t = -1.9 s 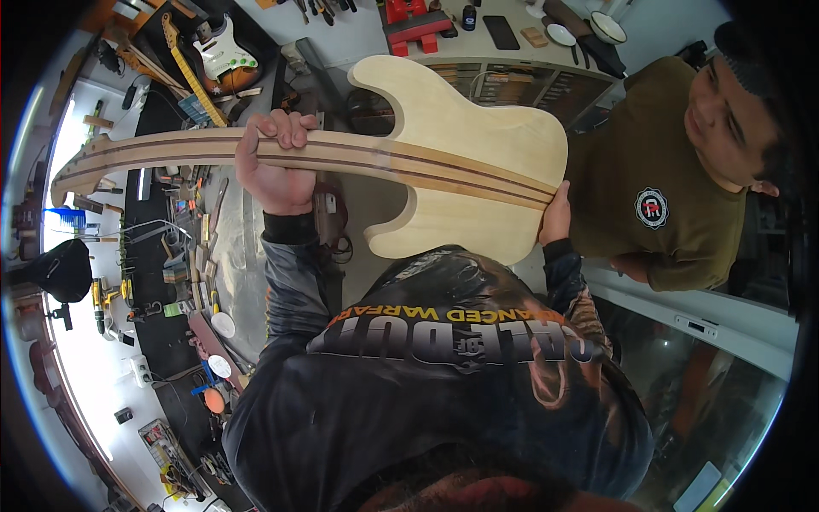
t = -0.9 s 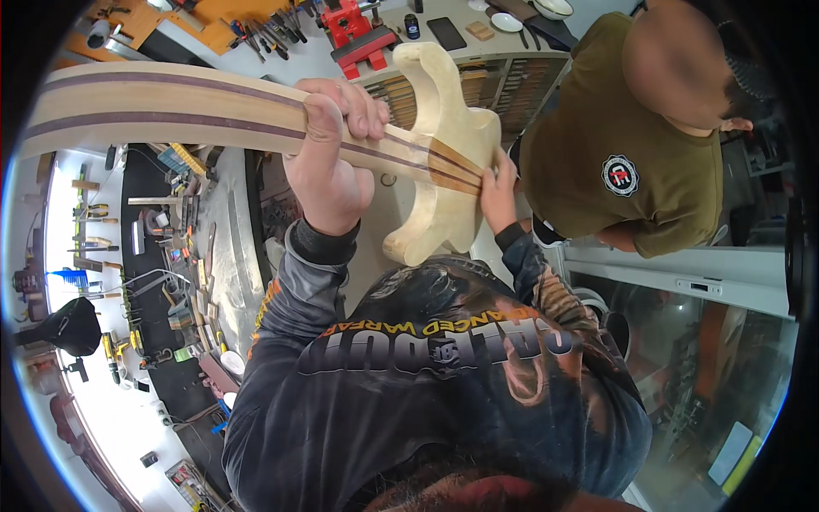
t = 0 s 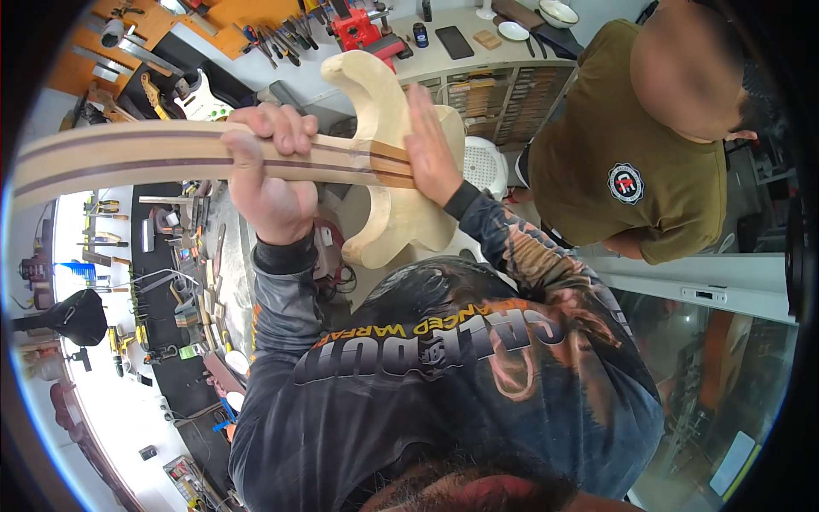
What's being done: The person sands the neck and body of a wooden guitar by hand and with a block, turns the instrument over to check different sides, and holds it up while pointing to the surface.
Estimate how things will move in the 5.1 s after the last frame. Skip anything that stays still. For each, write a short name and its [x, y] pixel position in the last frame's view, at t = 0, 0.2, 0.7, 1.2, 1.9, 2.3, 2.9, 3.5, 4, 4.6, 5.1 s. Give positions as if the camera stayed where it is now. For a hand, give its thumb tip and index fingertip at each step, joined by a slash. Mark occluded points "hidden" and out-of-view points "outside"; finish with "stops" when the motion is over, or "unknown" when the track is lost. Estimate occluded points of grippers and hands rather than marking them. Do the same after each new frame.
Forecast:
unfinished wooden guitar: [374, 163] [367, 161] [337, 164] [324, 160] [347, 155] [385, 153] [401, 184] [406, 190] [411, 192] [356, 142] [330, 124]
left hand: [220, 134]/[268, 126] [208, 142]/[256, 129] [168, 189]/[209, 171] [168, 184]/[209, 163] [299, 83]/[308, 97] [226, 127]/[253, 106] [266, 263]/[242, 234] [275, 262]/[247, 231] [286, 233]/[260, 214] [219, 126]/[228, 106] [195, 101]/[220, 70]
right hand: [403, 137]/[411, 88] [386, 133]/[394, 82] [478, 191]/[478, 192] [384, 162]/[376, 121] [427, 122]/[409, 111] [486, 172]/[464, 174] [520, 161]/[494, 157] [525, 171]/[496, 167] [520, 177]/[492, 171] [514, 199]/[502, 186] [536, 159]/[517, 147]

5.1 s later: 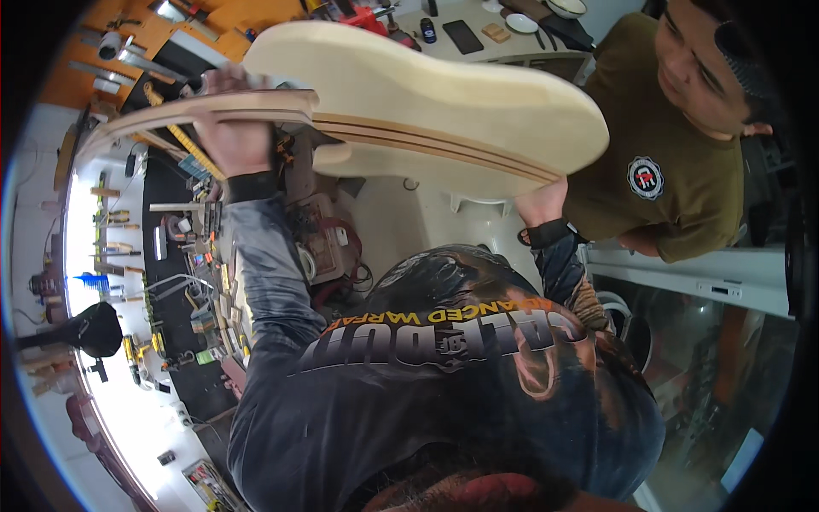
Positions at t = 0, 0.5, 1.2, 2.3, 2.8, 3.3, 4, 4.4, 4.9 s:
unfinished wooden guitar: [343, 124] [386, 183] [385, 178] [365, 178] [376, 182] [358, 223] [368, 231] [379, 223] [381, 217]
left hand: [201, 106]/[225, 73] [325, 149]/[345, 156] [359, 148]/[363, 149] [286, 213]/[245, 179] [189, 233]/[189, 203] [233, 284]/[240, 275] [257, 307]/[260, 296] [262, 307]/[264, 294] [263, 312]/[261, 292]
right hand: [553, 154]/[534, 142] [524, 200]/[505, 193] [523, 220]/[505, 213] [478, 142]/[459, 146] [517, 146]/[500, 144] [516, 123]/[500, 122] [512, 109]/[498, 113] [515, 111]/[505, 116] [516, 111]/[506, 119]

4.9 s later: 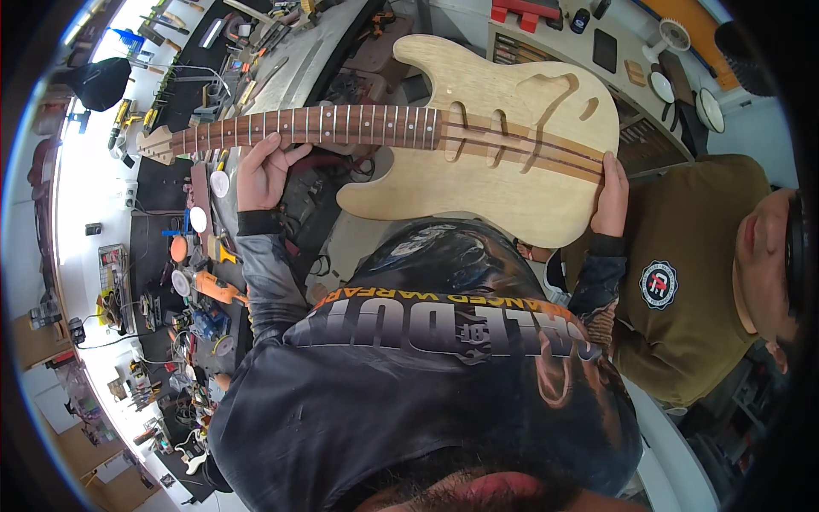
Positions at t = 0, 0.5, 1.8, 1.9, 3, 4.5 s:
unfinished wooden guitar: [440, 129] [438, 122] [426, 136] [424, 139] [455, 171] [444, 127]
left hand: [271, 135]/[282, 117] [275, 111]/[283, 99] [270, 100]/[280, 87] [269, 103]/[279, 90] [336, 137]/[344, 127] [436, 88]/[438, 87]
right hand: [611, 150]/[596, 148] [620, 167]/[604, 159] [638, 188]/[621, 169] [643, 193]/[629, 173] [565, 158]/[549, 162] [498, 197]/[514, 187]

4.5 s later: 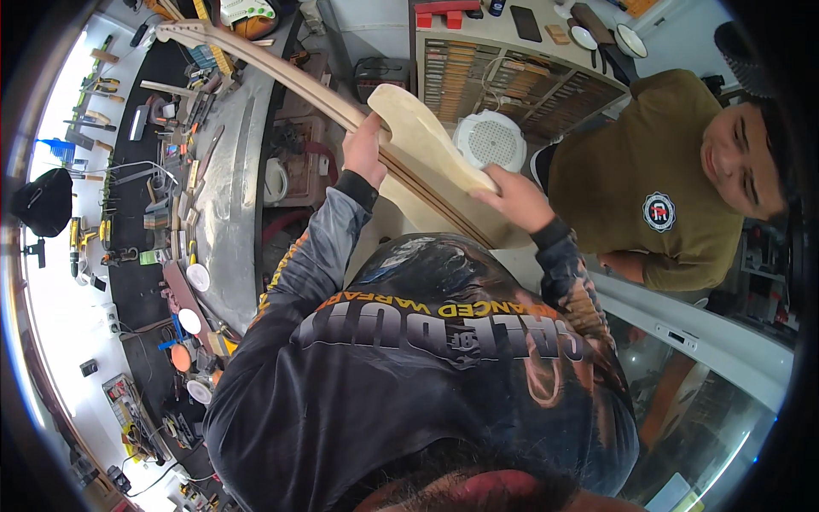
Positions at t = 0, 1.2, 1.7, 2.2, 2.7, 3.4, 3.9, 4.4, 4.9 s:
unfinished wooden guitar: [401, 143] [398, 147] [383, 150] [381, 153] [350, 146] [355, 138] [349, 138] [357, 138] [383, 139]
left hand: [379, 108]/[379, 107] [361, 109]/[380, 118] [346, 111]/[376, 113] [341, 114]/[370, 116] [315, 114]/[339, 116] [319, 107]/[347, 109] [312, 109]/[343, 114] [312, 110]/[343, 116] [357, 125]/[375, 120]
right hand: [477, 190]/[486, 175] [566, 176]/[544, 174] [562, 171]/[564, 161] [455, 182]/[458, 146] [493, 204]/[516, 182] [440, 189]/[438, 156] [519, 181]/[510, 175] [530, 179]/[526, 172] [555, 178]/[537, 172]

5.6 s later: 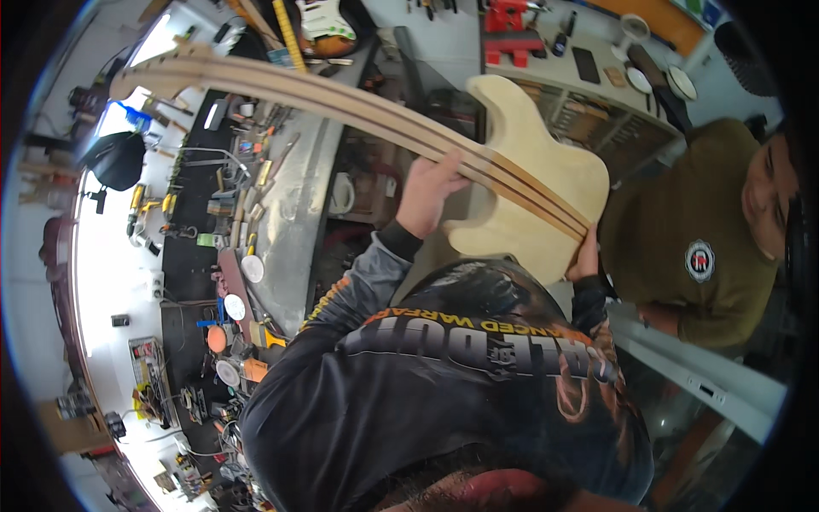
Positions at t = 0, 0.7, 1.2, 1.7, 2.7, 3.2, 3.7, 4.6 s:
unfinished wooden guitar: [493, 170] [503, 172] [518, 181] [513, 181] [506, 184] [494, 179] [456, 153] [438, 162]
left hand: [447, 147]/[459, 140] [351, 65]/[354, 51] [336, 57]/[360, 46] [309, 62]/[359, 49] [373, 29]/[359, 1] [267, 59]/[277, 28] [189, 102]/[199, 67] [399, 6]/[343, 2]
right hand: [591, 217]/[567, 212] [594, 240]/[574, 227] [595, 241]/[578, 226] [580, 235]/[562, 226] [547, 227]/[530, 238] [518, 191]/[509, 167] [610, 146]/[609, 124] [403, 118]/[406, 86]

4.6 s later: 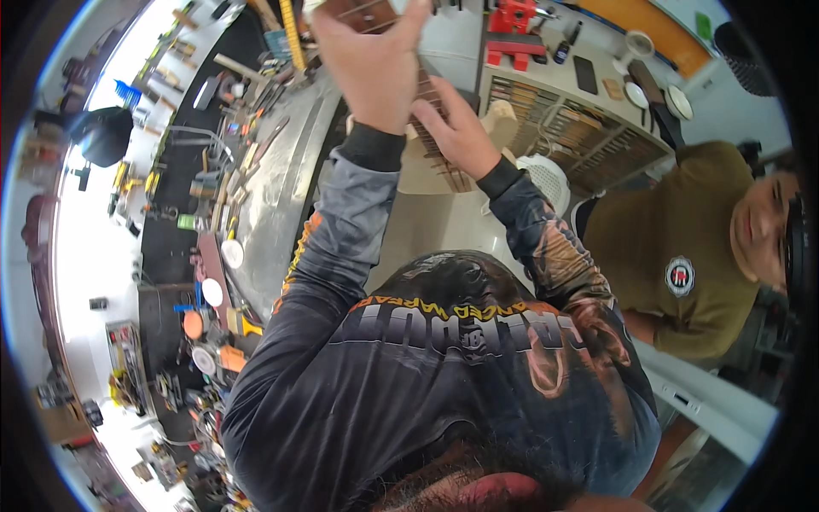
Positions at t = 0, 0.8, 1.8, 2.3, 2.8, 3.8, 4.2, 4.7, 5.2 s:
unfinished wooden guitar: [442, 159] [409, 159] [289, 204] [276, 190] [302, 178] [304, 171] [309, 157] [313, 172] [317, 179]
left hand: outside [385, 142]/[392, 128] [240, 323]/[236, 319] [278, 318]/[278, 315] [283, 306]/[289, 308] [286, 286]/[290, 289] [291, 286]/[293, 289] [290, 286]/[295, 291] [292, 256]/[300, 261]
right hand: [410, 110]/[416, 78] [424, 67]/[414, 92] [271, 254]/[293, 246] [279, 251]/[292, 232] [284, 244]/[302, 228] [306, 204]/[290, 204] [310, 191]/[293, 189] [308, 202]/[294, 198] [325, 151]/[310, 153]

